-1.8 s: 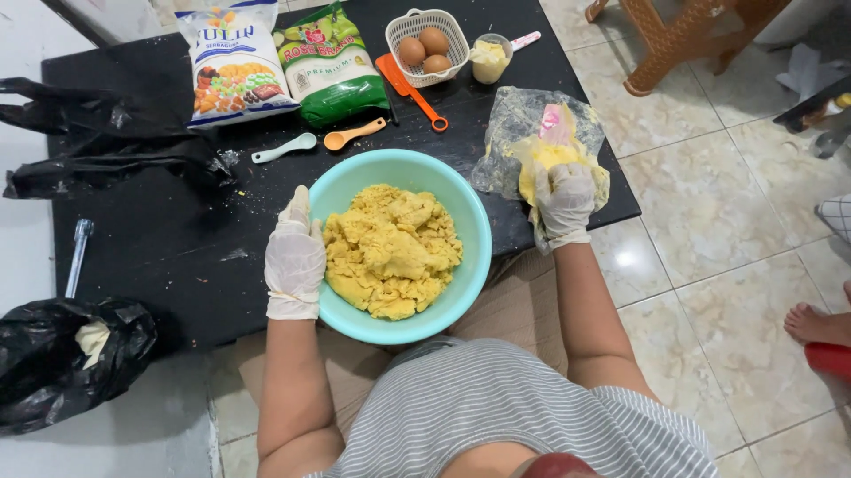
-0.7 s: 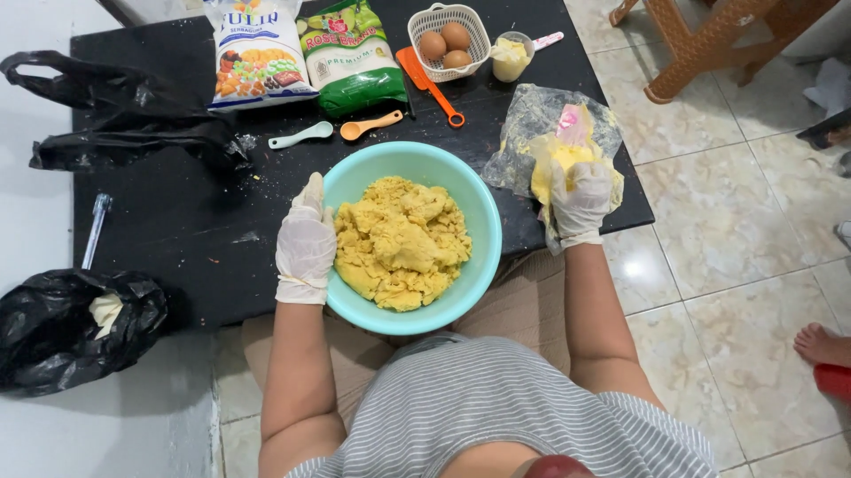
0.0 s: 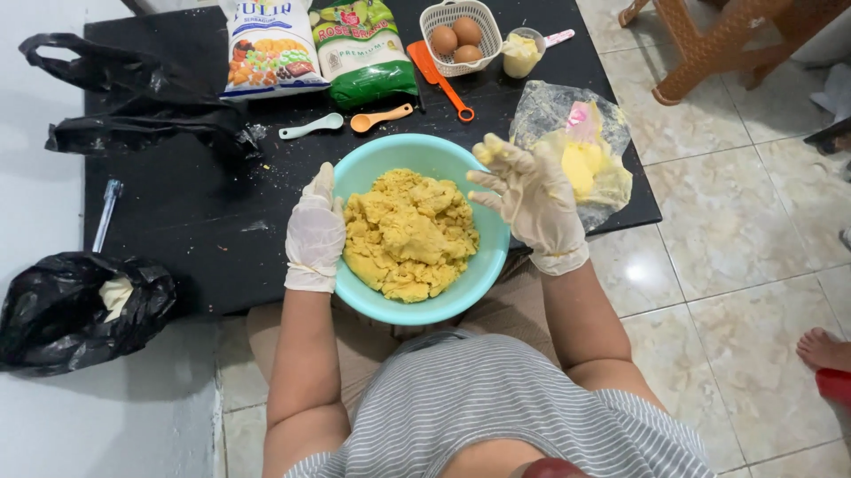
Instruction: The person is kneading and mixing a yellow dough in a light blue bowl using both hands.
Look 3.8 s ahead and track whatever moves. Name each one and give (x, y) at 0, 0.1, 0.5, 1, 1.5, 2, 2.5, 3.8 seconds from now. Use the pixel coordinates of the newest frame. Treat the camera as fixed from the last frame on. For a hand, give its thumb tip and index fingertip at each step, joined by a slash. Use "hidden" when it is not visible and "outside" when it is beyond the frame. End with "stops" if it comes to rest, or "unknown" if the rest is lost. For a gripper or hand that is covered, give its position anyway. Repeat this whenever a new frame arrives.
small lump of butter: (487, 151) (463, 159) (424, 194) hidden hidden hidden hidden hidden
right hand: (547, 145)/(491, 139) (478, 147)/(457, 147) (445, 217)/(413, 183) (445, 209)/(412, 194) (419, 199)/(406, 190) (465, 199)/(409, 168) (406, 208)/(384, 183) (470, 231)/(428, 191)

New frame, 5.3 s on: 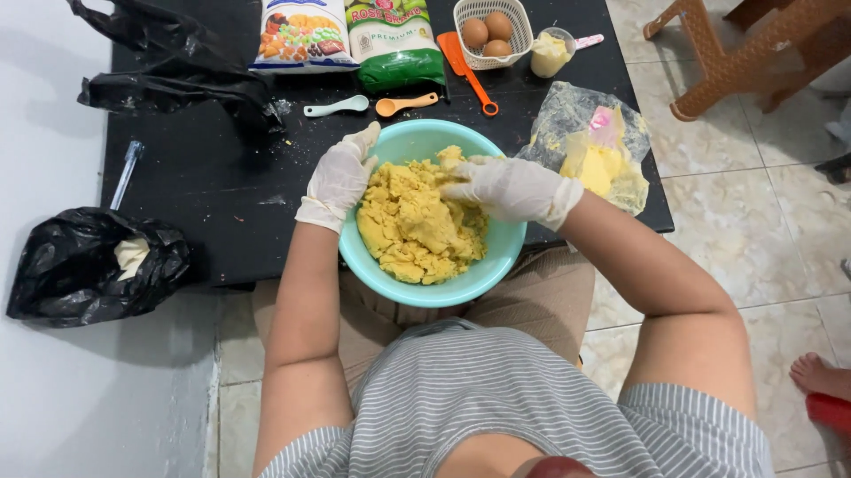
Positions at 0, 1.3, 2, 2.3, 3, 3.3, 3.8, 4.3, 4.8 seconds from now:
right hand: (486, 197)/(445, 192) (460, 201)/(440, 190) (462, 231)/(427, 183) (464, 232)/(432, 170) (449, 187)/(443, 183) (438, 163)/(442, 166) (481, 213)/(434, 148) (479, 213)/(409, 172) (429, 167)/(429, 171)

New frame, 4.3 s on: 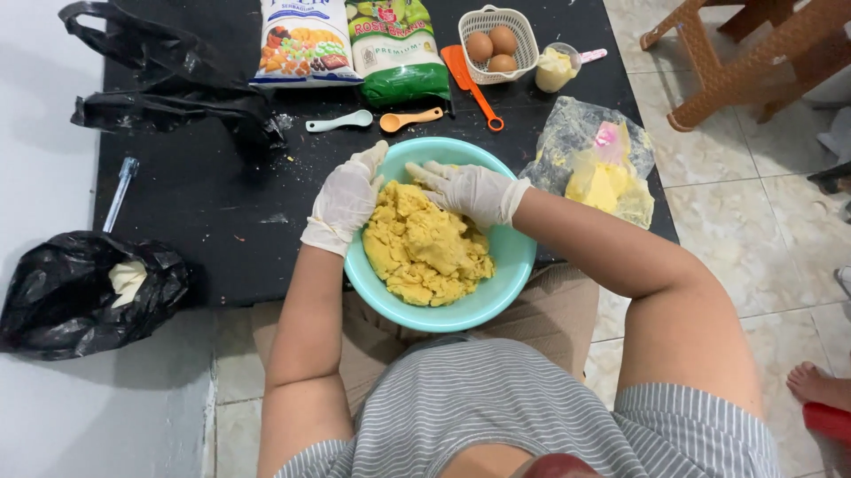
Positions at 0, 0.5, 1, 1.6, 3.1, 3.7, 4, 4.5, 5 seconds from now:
left hand: (387, 177)/(386, 145) (387, 180)/(391, 147) (382, 175)/(382, 146) (478, 235)/(437, 202) (485, 218)/(451, 194) (465, 214)/(436, 198) (464, 205)/(434, 193) (458, 192)/(429, 184) (452, 176)/(426, 174)
right hand: (487, 232)/(416, 190) (435, 185)/(435, 188) (432, 190)/(437, 191) (472, 260)/(456, 227) (472, 279)/(445, 220) (469, 262)/(453, 213) (437, 214)/(434, 196) (477, 254)/(455, 209) (440, 246)/(428, 205)

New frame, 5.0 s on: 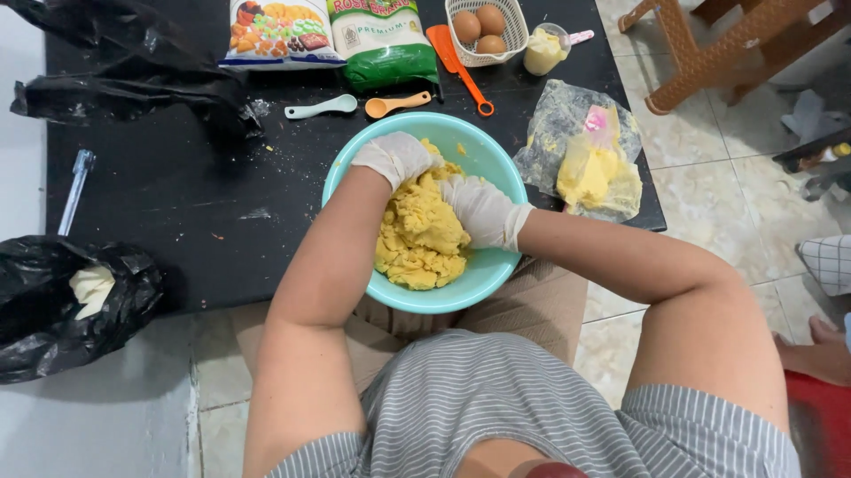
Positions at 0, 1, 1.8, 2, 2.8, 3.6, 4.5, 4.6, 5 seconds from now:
right hand: (437, 234)/(424, 191) (484, 238)/(459, 181) (441, 187)/(443, 179) (440, 191)/(432, 170) (479, 247)/(425, 166) (448, 227)/(452, 206) (479, 256)/(447, 183) (462, 255)/(441, 186) (459, 229)/(443, 191)

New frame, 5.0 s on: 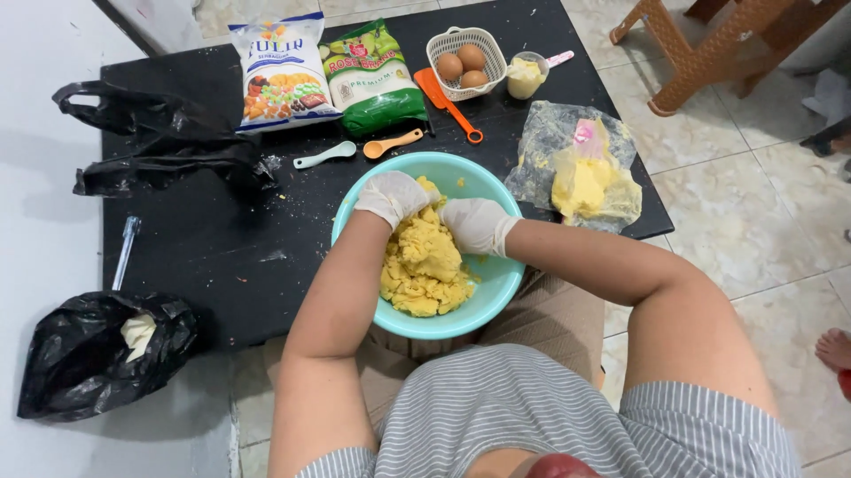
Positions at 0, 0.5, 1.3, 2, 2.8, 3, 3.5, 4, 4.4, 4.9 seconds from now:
right hand: (460, 252)/(443, 218) (432, 207)/(432, 199) (465, 255)/(437, 222) (446, 231)/(455, 230) (468, 255)/(446, 223) (463, 253)/(451, 229) (447, 230)/(448, 220) (460, 238)/(438, 200) (449, 245)/(433, 207) (454, 242)/(458, 226)

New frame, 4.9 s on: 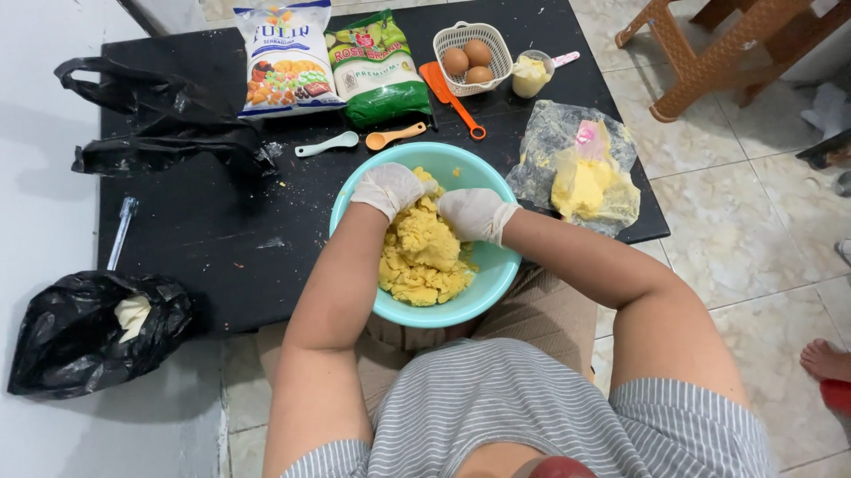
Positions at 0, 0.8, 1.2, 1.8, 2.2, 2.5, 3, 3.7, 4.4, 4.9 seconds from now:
left hand: (444, 182)/(406, 187) (434, 182)/(403, 191) (411, 164)/(400, 171) (402, 169)/(397, 176) (412, 168)/(407, 174) (415, 166)/(410, 172) (405, 165)/(400, 170) (406, 167)/(401, 172) (421, 158)/(416, 161) (416, 159)/(410, 161)
right hand: (452, 235)/(456, 219) (464, 253)/(434, 189) (461, 235)/(399, 176) (471, 249)/(441, 172) (468, 248)/(433, 179) (460, 235)/(416, 180) (460, 199)/(439, 184) (474, 272)/(458, 205) (471, 251)/(426, 203) (445, 229)/(429, 204)

